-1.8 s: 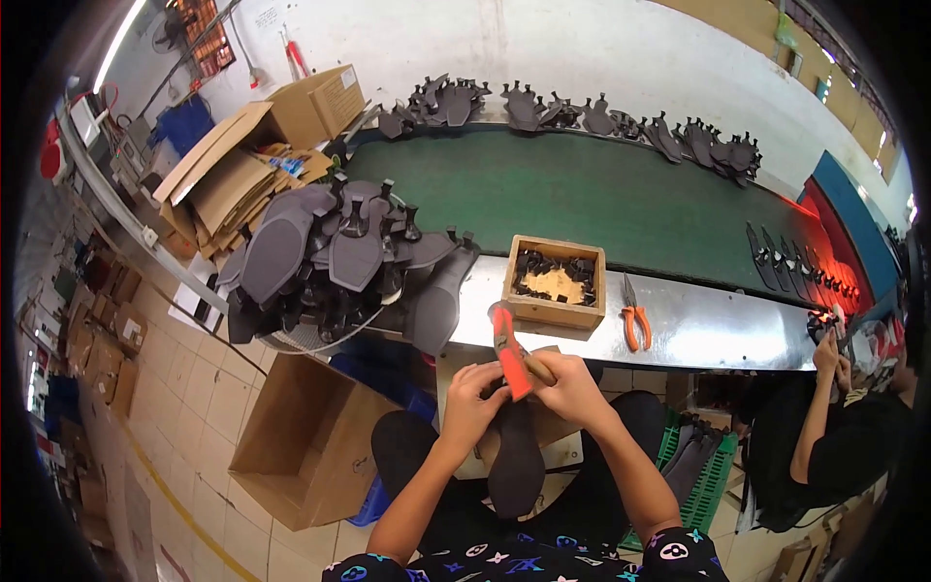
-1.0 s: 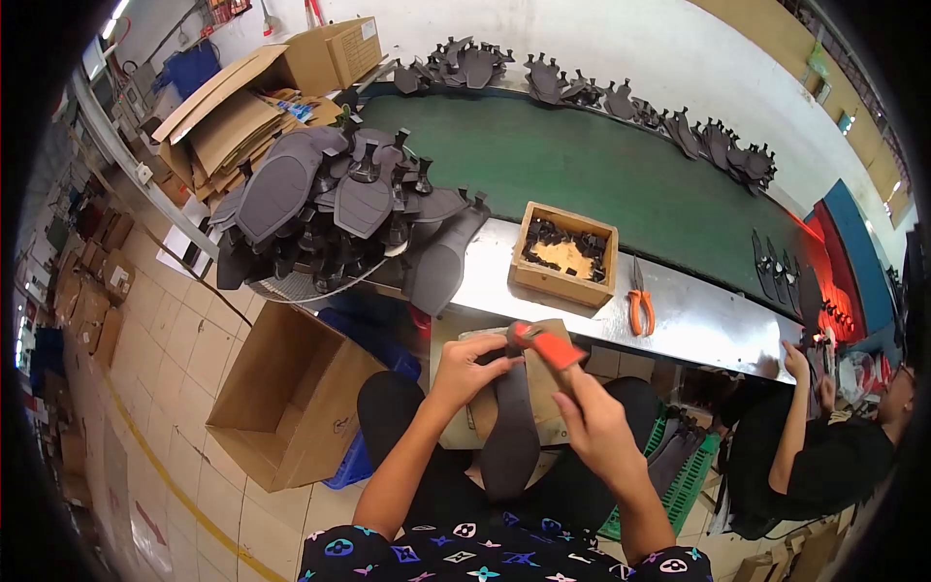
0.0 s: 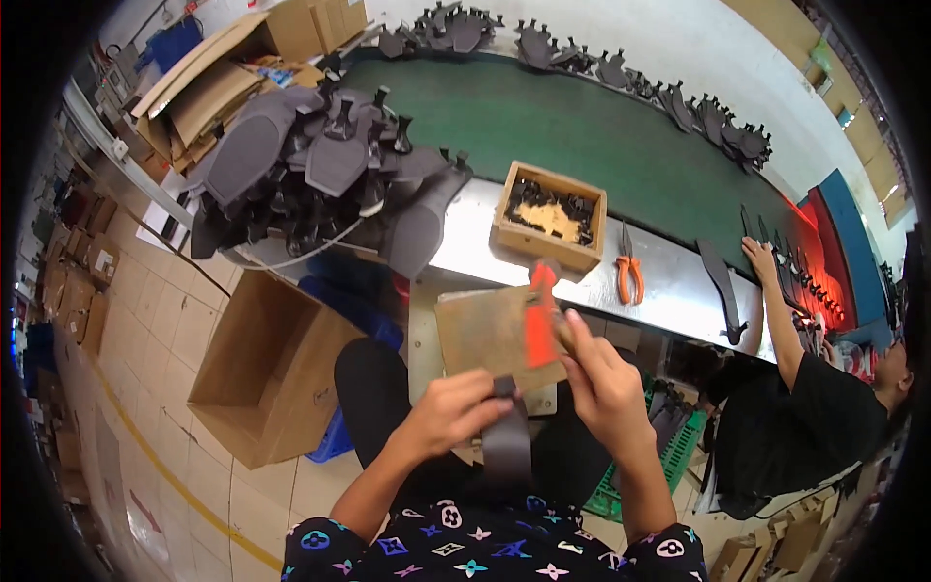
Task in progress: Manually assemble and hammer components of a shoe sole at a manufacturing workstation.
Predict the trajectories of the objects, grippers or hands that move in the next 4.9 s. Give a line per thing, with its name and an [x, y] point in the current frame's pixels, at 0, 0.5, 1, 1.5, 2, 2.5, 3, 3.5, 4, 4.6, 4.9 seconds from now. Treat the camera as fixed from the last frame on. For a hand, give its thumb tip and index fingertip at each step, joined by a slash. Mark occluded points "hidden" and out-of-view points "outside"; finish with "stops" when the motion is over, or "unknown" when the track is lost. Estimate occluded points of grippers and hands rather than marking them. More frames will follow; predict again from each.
red-headed hammer with wooden handle: [548, 323] [511, 359] stops
orange-handled pliers: [627, 266] [627, 266] [627, 266] [628, 261] [649, 403] [593, 461] [581, 460] [576, 461] [570, 467] stops
dark heeled shoe sole: [506, 444] [497, 562] outside [471, 516] [503, 521] [515, 539] [512, 534] [503, 532] [502, 534] [492, 538] [493, 538]
small black heel tip: [503, 386] [553, 502] [561, 562] [494, 436] [513, 440] [532, 466] [526, 461] [517, 456] stops
left hand: [503, 409]/[510, 396] [533, 526]/[554, 525] [525, 577]/[533, 572] [492, 460]/[503, 465] [515, 462]/[515, 474] [530, 488]/[541, 492] [518, 481]/[537, 488] [512, 477]/[529, 483] [511, 481]/[532, 484] [507, 481]/[510, 495] [509, 482]/[511, 497]
right hand: [566, 361]/[570, 312] [563, 508]/[532, 483] [559, 565]/[554, 535] [621, 277]/[638, 271] [629, 451]/[628, 444] [616, 483]/[595, 458] [609, 484]/[591, 451] [598, 492]/[593, 462] [562, 517]/[601, 467] stops

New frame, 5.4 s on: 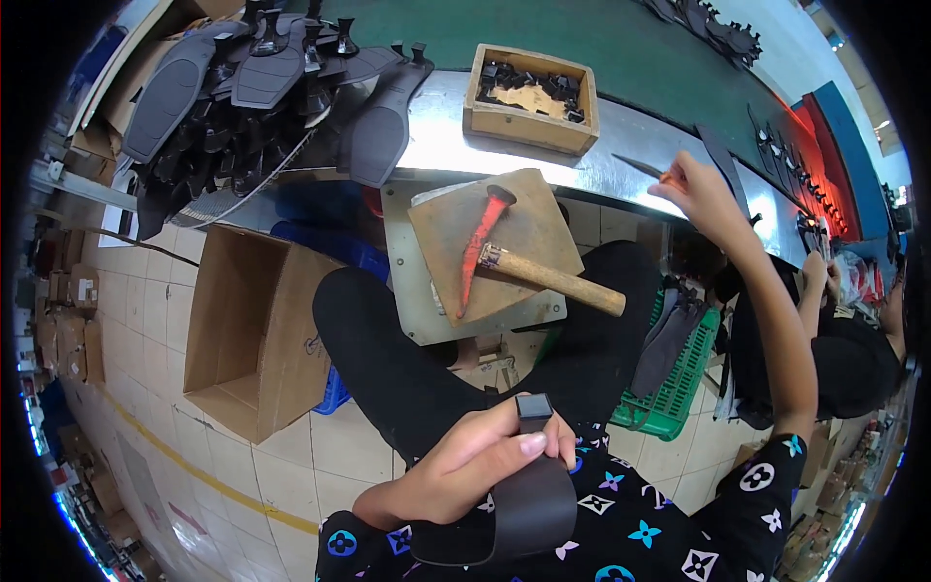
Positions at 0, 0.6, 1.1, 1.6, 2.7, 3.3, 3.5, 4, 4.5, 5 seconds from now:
red-headed hammer with wooden handle: [505, 262] [505, 262] [505, 262] [505, 262] [668, 351] [706, 271] [725, 219] [665, 160] [506, 175] [468, 220]
dark heeled shoe sole: [529, 509] [547, 537] [555, 455] [390, 145] [388, 132] stops
dark heeled shoe sole: [723, 160] [723, 160] [723, 160] [740, 178] [537, 287] [710, 291] [710, 291] [500, 279] [520, 323] [523, 334]
small black heel tip: [534, 407] [594, 459] hidden hidden hidden hidden hidden hidden hidden hidden
small black heel tip: hidden hidden hidden hidden hidden [586, 113] [635, 218] [569, 199] [490, 220] [488, 223]
left hand: [537, 444]/[545, 454] [588, 493]/[600, 494] [573, 413]/[590, 369] [389, 139]/[393, 107] [493, 195]/[466, 137] [575, 117]/[575, 111] [594, 227]/[630, 219] [491, 200]/[463, 164] [494, 236]/[483, 214] [491, 246]/[480, 215]
right hand: [652, 187]/[679, 182] [614, 490]/[567, 421] [627, 379]/[608, 343] [744, 216]/[761, 216] [632, 362]/[635, 361] [660, 282]/[654, 258] [669, 262]/[644, 206] [584, 216]/[582, 209] [508, 220]/[506, 205] [508, 233]/[511, 217]

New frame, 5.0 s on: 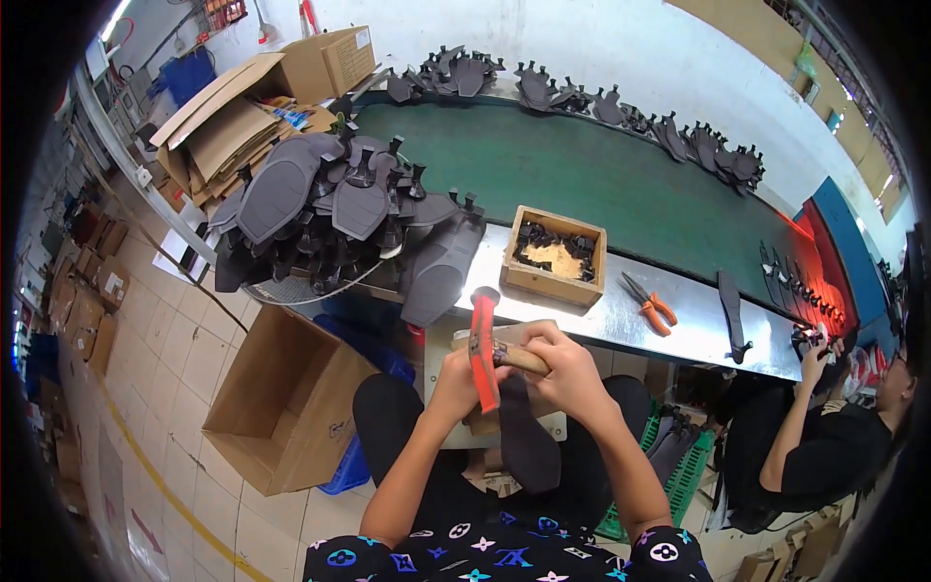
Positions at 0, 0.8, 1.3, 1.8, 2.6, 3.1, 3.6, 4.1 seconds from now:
red-headed hammer with wooden handle: [495, 354] [619, 390] [534, 370] [513, 379] [518, 386] stops
dark heeled shoe sole: [525, 441] [522, 424] [525, 418] [524, 537] outside [506, 579] outside outside
small black heel tip: [509, 356] [507, 359] [524, 406] [546, 472] [581, 564] [572, 534] [586, 563] [588, 578]
left hand: [509, 374]/[504, 349] [501, 379]/[500, 341] [508, 379]/[504, 332] [542, 493]/[554, 502] [543, 581]/[558, 575] [548, 556]/[551, 556] [560, 570]/[545, 574] outside
right hand: [523, 366]/[527, 353] [589, 445]/[606, 383] [554, 412]/[552, 375] [544, 409]/[533, 380] [579, 566]/[569, 543] [572, 542]/[557, 512] [588, 569]/[580, 542] [581, 581]/[585, 552]

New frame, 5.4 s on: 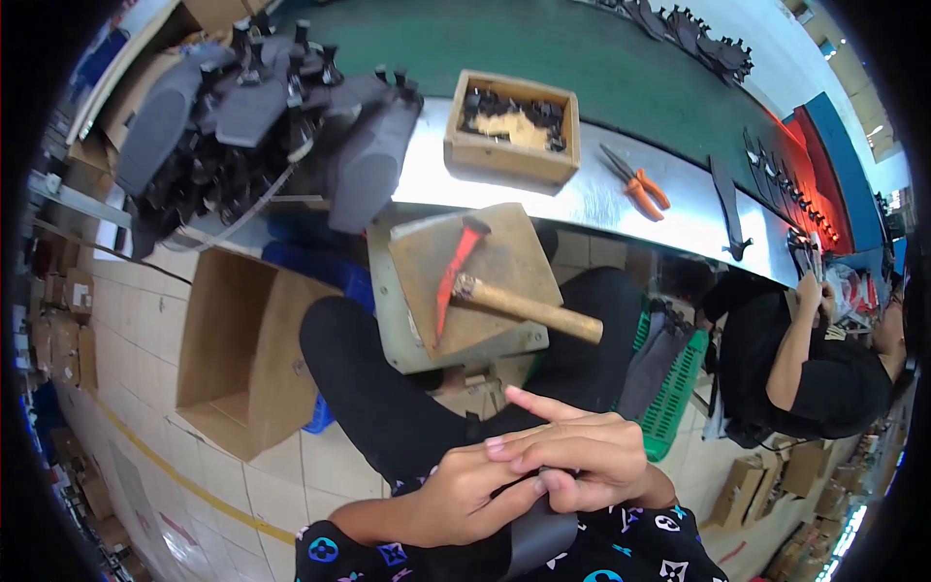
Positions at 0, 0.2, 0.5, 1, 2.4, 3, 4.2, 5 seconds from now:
red-headed hammer with wooden handle: [483, 292] [483, 292] [483, 292] [483, 292] [663, 334] [680, 252] [469, 247] [573, 247]
dark heeled shoe sole: [535, 538] [529, 439] [503, 358] [393, 153] [389, 161] stops
dark heeled shoe sole: [726, 202] [726, 202] [726, 202] [730, 203] [464, 310] [464, 310] [479, 364] [479, 353]
small black heel tip: hidden hidden hidden hidden hidden [554, 133] hidden [470, 246]
left hand: [541, 492]/[550, 467] [506, 427]/[531, 414] [510, 354]/[509, 316] [385, 135]/[384, 107] [483, 141]/[483, 138] [547, 141]/[537, 141] [470, 263]/[463, 239] [471, 264]/[460, 219]
right hand: [539, 467]/[514, 452] [610, 351]/[596, 318] [607, 271]/[602, 234] [739, 225]/[738, 230] [641, 328]/[637, 320] [651, 250]/[645, 231] [492, 256]/[482, 236] [570, 323]/[579, 259]

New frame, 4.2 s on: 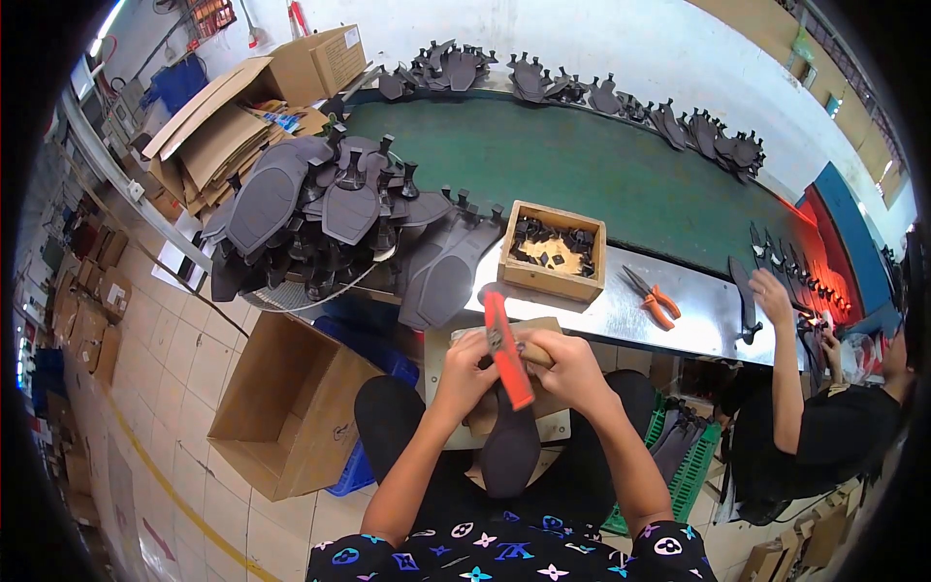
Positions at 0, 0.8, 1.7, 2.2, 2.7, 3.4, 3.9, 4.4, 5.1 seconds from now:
red-headed hammer with wooden handle: [509, 349] [590, 355] [542, 364] [514, 397] stops
dark heeled shoe sole: [511, 441] [510, 431] [530, 515] outside outside [531, 562] [543, 560] [546, 525] [446, 293]
small black heel tip: hidden [510, 349] [528, 441] [550, 508] [543, 504] [535, 498] [540, 491] [556, 458] hidden
left hand: [509, 362]/[505, 343] [510, 363]/[504, 327] [529, 467]/[534, 457] [543, 536]/[554, 543] [544, 545]/[561, 536] [532, 514]/[552, 523] [538, 510]/[556, 509] [536, 484]/[552, 481] [454, 279]/[454, 265]
right hand: [528, 358]/[521, 342] [583, 408]/[592, 362] [570, 397]/[565, 355] [569, 518]/[524, 503] [545, 537]/[519, 506] [541, 495]/[509, 483] [533, 499]/[509, 479] [560, 456]/[534, 443] [730, 315]/[759, 304]

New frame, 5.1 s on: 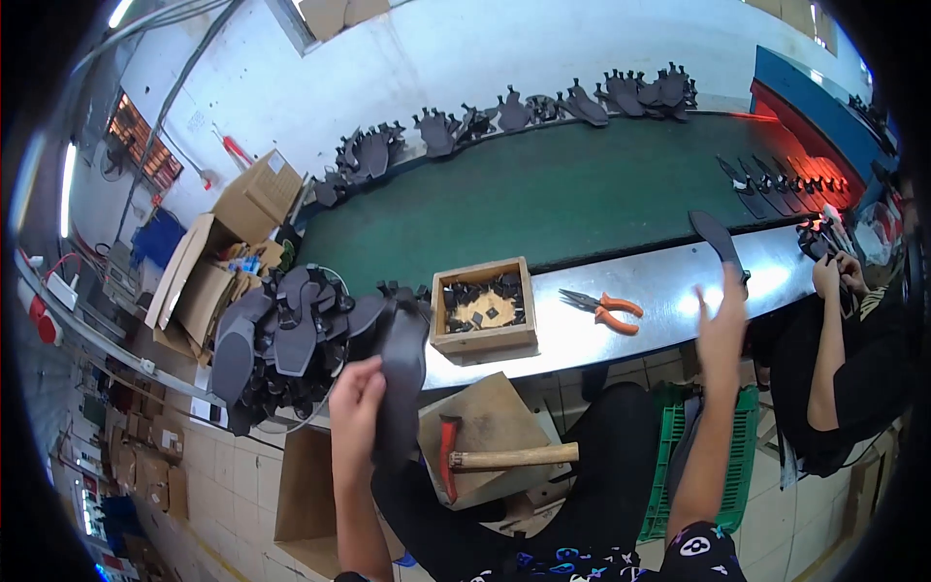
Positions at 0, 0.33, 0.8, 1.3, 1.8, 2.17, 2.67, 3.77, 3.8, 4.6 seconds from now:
red-headed hammer with wooden handle: [480, 460] [480, 460] [480, 460] [583, 439] [673, 397] [576, 345] [484, 355] [551, 491] [550, 490] [561, 415]
dark heeled shoe sole: [400, 381] [395, 345] stops
dark heeled shoe sole: [717, 243] [710, 239] [445, 429] [429, 487] [449, 500] [449, 500] [458, 474] [444, 443] stops
small black heel tip: hidden hidden hidden hidden hidden [511, 375] hidden [490, 493] [492, 490] [495, 473]
left hand: [382, 378]/[382, 364] [411, 351]/[393, 322] [497, 426]/[441, 382] [459, 427]/[425, 397] [492, 308]/[487, 304] [501, 378]/[500, 373] [464, 387]/[445, 361] [470, 502]/[470, 487] [469, 501]/[471, 486] [485, 495]/[477, 482]
right hand: [698, 288]/[729, 258] [719, 268]/[725, 264] [505, 418]/[489, 391] [597, 468]/[621, 458] [634, 435]/[627, 418] [534, 397]/[536, 376] [481, 393]/[482, 388] [482, 514]/[487, 481] [484, 512]/[488, 480] [497, 489]/[494, 468]

